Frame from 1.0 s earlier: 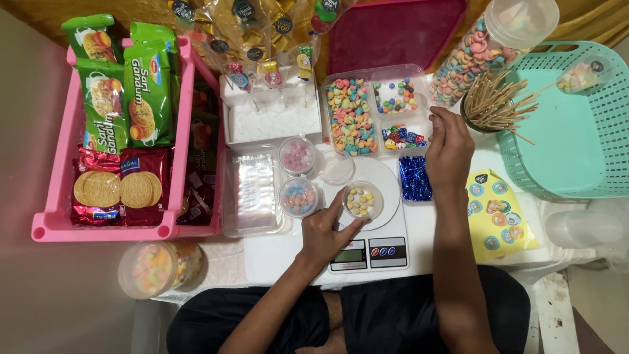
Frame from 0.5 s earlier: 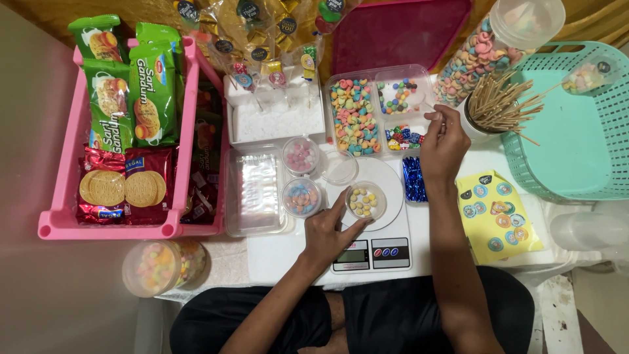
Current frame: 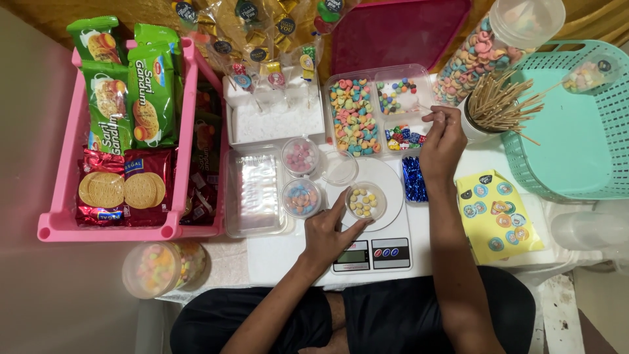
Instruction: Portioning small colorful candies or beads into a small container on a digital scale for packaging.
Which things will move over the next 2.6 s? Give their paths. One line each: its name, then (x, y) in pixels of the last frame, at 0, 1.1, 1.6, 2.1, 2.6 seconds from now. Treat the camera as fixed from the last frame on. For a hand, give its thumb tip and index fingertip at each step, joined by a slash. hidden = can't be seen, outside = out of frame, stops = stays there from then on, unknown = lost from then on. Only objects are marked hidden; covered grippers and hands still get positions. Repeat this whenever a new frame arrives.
small clear plastic spoon: (420, 110) (417, 108) (408, 103) stops
right hand: (443, 114)/(432, 109) (437, 113)/(429, 107) (408, 112)/(410, 108) (408, 116)/(410, 109) (418, 120)/(416, 109)

